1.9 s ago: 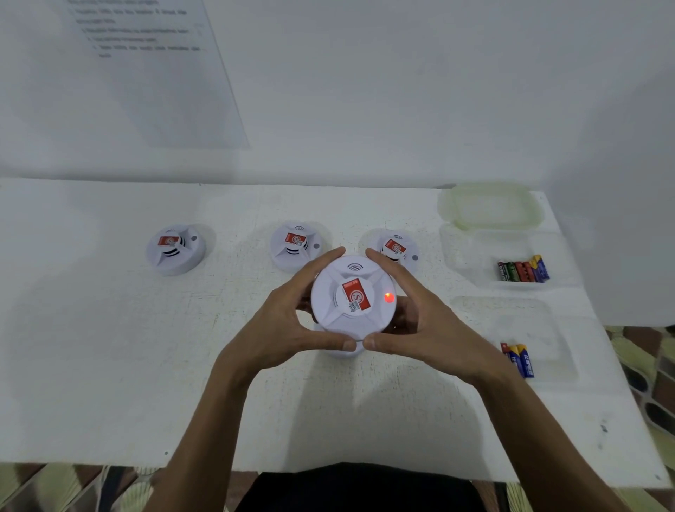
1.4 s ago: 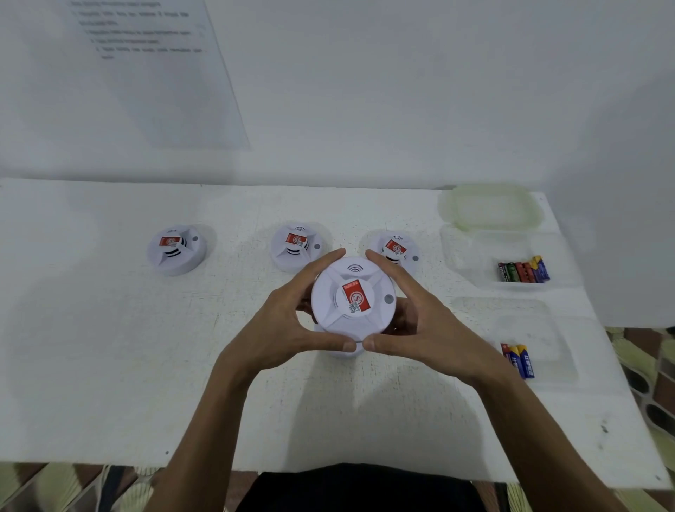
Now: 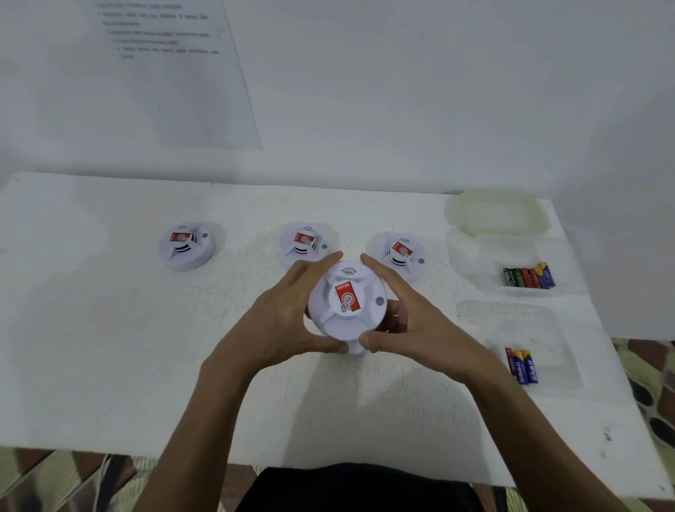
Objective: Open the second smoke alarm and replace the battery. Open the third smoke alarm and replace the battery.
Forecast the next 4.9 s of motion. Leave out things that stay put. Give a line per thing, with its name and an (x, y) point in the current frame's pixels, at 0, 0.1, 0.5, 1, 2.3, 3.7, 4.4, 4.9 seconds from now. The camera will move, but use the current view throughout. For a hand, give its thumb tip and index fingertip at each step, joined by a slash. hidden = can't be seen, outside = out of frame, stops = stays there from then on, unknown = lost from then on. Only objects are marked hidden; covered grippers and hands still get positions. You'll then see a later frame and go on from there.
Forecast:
white round smoke alarm: (347, 300) (332, 299) (251, 302) (222, 319) (231, 318) stops
white round smoke alarm: (401, 257) (401, 257) (401, 257) (401, 257) (402, 257) (519, 289) (503, 284) (518, 285)
left hand: (352, 325)/(341, 252) (332, 305)/(320, 249) (258, 345)/(236, 271) (224, 351)/(206, 299) (411, 287)/(389, 235) (550, 334)/(518, 241) (516, 316)/(507, 239) (553, 315)/(524, 251)
right hand: (361, 337)/(364, 260) (342, 338)/(344, 263) (264, 338)/(262, 274) (231, 351)/(240, 291) (413, 278)/(416, 246) (524, 293)/(548, 260) (503, 309)/(520, 246) (514, 277)/(524, 277)

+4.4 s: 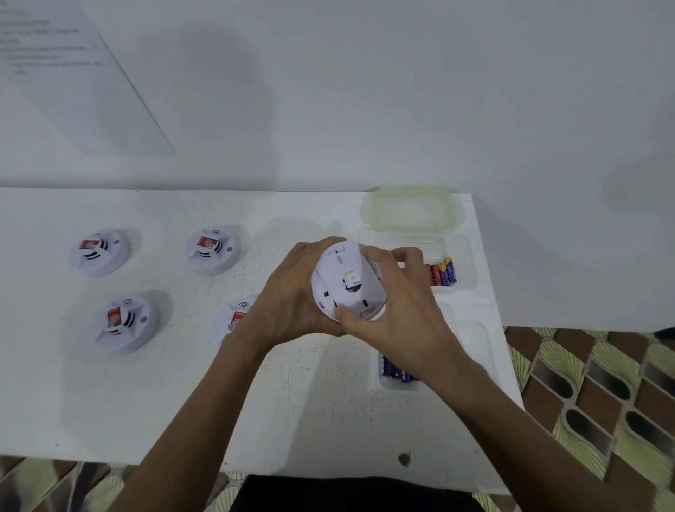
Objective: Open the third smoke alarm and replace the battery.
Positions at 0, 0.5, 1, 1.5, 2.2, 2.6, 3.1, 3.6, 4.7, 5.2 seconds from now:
white round smoke alarm: (348, 283) (341, 285) (283, 277) (286, 278) (302, 272) (308, 276) (306, 273) (327, 278) (341, 293) (333, 299)
white alarm back plate: (350, 280) (346, 281) (353, 264) hidden hidden hidden hidden hidden hidden hidden
black AA battery: hidden hidden (294, 295) (297, 295) (312, 292) (315, 296) (320, 291) (409, 316) (427, 368) (427, 368)
black AA battery: hidden hidden (287, 284) (290, 284) (307, 279) (312, 284) (310, 282) (338, 289) (348, 308) (356, 310)
left hand: (358, 314)/(350, 238) (361, 314)/(355, 250) (307, 312)/(280, 237) (307, 307)/(279, 241) (327, 303)/(307, 239) (334, 302)/(319, 239) (333, 295)/(318, 245) (352, 313)/(330, 251) (364, 323)/(346, 252) (335, 331)/(317, 261)
right hand: (335, 308)/(362, 244) (343, 276)/(358, 276) (359, 257)/(363, 262) (338, 288)/(338, 292) (325, 286)/(335, 287) (327, 286)/(336, 282) (325, 285)/(340, 280) (414, 303)/(422, 302) (358, 307)/(351, 301) (347, 308)/(334, 310)

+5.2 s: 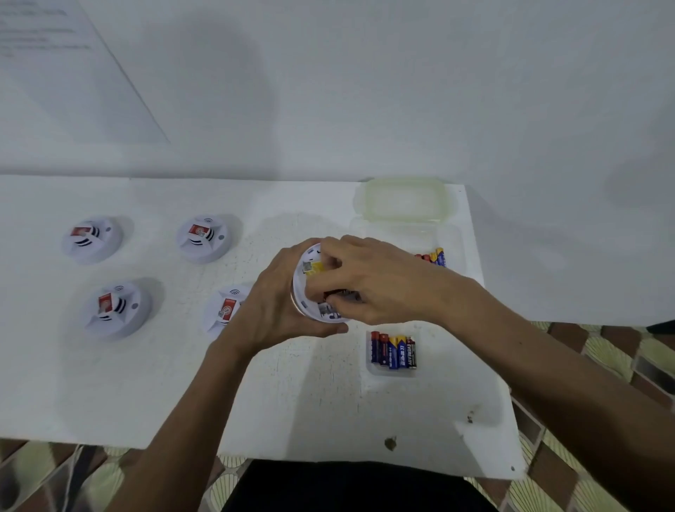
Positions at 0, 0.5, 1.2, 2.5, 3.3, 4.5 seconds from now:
white round smoke alarm: (319, 283) (331, 277) (327, 277) (312, 273) (312, 271) (316, 267)
black AA battery: (337, 292) (352, 266) (422, 350) stops
black AA battery: (402, 263) (402, 263) (402, 263) (399, 252) (325, 275) (321, 274)
left hand: (317, 313)/(306, 248) (351, 304)/(337, 233) (349, 307)/(328, 237) (338, 299)/(318, 235) (321, 300)/(297, 220) (334, 304)/(310, 229)
right hand: (333, 294)/(320, 295) (353, 279)/(358, 270) (422, 339)/(417, 333) (398, 247)/(403, 240) (336, 275)/(320, 264) (385, 233)/(373, 227)

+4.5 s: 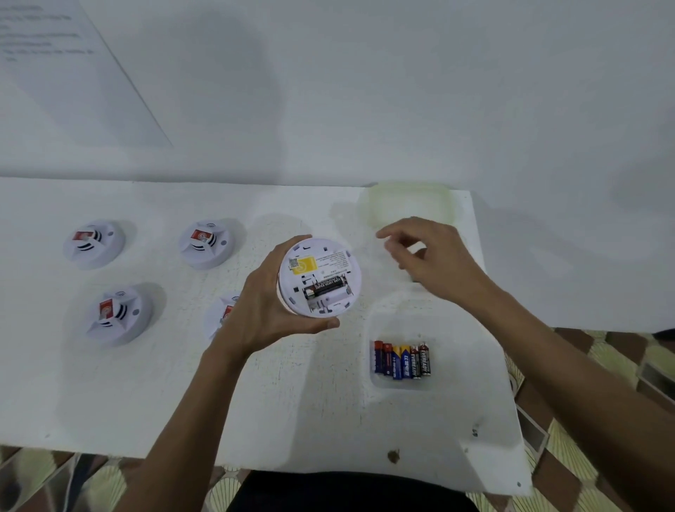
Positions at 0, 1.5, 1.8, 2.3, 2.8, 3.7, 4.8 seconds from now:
white round smoke alarm: (320, 278) (321, 271) (316, 268) (309, 272) (243, 282) (183, 285) (203, 276)
white alarm back plate: hidden hidden hidden hidden (316, 282) (314, 269) (210, 275)
black AA battery: (325, 286) (327, 278) (321, 279) (309, 282) (226, 293) (139, 299) hidden
green AA battery: hidden (335, 288) (327, 290) (317, 294) (246, 300) (173, 306) hidden
left hand: (337, 316)/(314, 238) (345, 307)/(314, 230) (341, 300)/(306, 225) (332, 309)/(296, 227) (267, 319)/(233, 240) (202, 325)/(178, 243) (221, 314)/(202, 237)
right hand: (390, 242)/(378, 236) (348, 284)/(353, 273) (346, 283)/(346, 279) (345, 282)/(342, 264) (322, 260)/(317, 248) (315, 272)/(318, 275) (188, 298)/(209, 261)

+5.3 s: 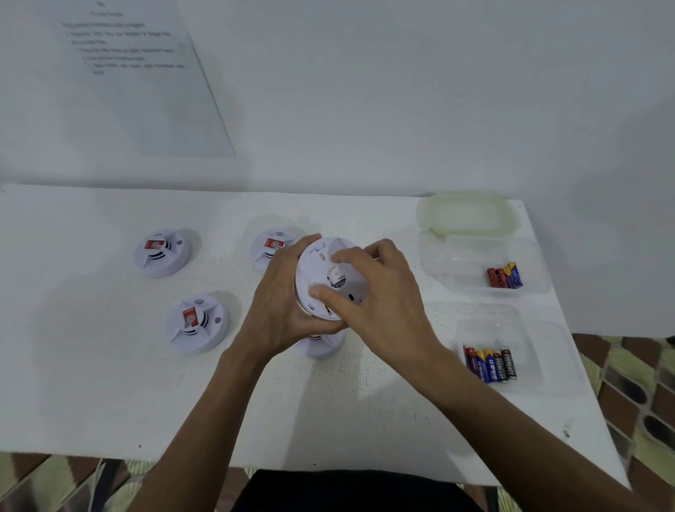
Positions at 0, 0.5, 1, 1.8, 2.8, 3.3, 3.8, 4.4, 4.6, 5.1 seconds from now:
white round smoke alarm: (330, 278) (324, 274) (320, 278) (302, 277) (319, 280) (316, 275) stops
left hand: (355, 304)/(334, 238) (351, 304)/(327, 234) (348, 315)/(321, 231) (316, 307)/(299, 228) (324, 318)/(318, 235) (322, 308)/(315, 228) (319, 303)/(315, 227) (322, 307)/(314, 227) stops
right hand: (314, 288)/(328, 254) (317, 264)/(331, 248) (342, 274)/(331, 261) (332, 272)/(319, 235) (350, 281)/(338, 244) (348, 277)/(336, 243) (339, 283)/(336, 239) (347, 273)/(335, 237) stops

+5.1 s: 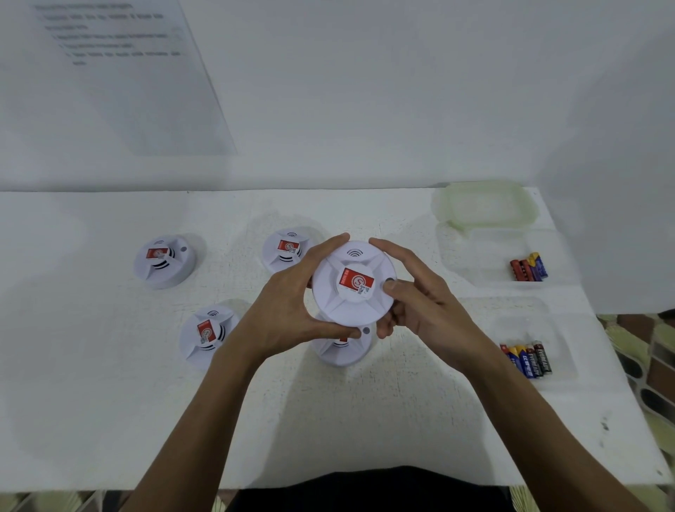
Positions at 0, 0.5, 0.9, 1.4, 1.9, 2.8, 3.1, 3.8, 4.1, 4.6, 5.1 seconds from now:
white round smoke alarm: (353, 283) (353, 283) (353, 283) (353, 283) (352, 281) (343, 280) (346, 281) (346, 282) (332, 277) (332, 273) (330, 269)
black AA battery: hidden hidden hidden hidden hidden hidden hidden hidden (328, 290) (338, 281) (337, 279)
green AA battery: hidden hidden hidden hidden hidden hidden hidden hidden (338, 301) (345, 291) (345, 288)
left hand: (365, 324)/(351, 235) (367, 319)/(351, 234) (368, 319)/(352, 233) (367, 319)/(350, 232) (364, 321)/(347, 237) (375, 320)/(332, 237) (368, 315)/(344, 233) (361, 320)/(345, 238) (359, 323)/(331, 236) (353, 320)/(324, 230) (355, 311)/(327, 224)
right hand: (387, 283)/(370, 245) (386, 282)/(370, 245) (386, 283)/(370, 245) (385, 283)/(369, 245) (374, 296)/(374, 240) (329, 288)/(361, 245) (328, 305)/(359, 246) (333, 308)/(364, 261) (359, 266)/(377, 271) (406, 282)/(411, 284) (376, 261)/(383, 264)

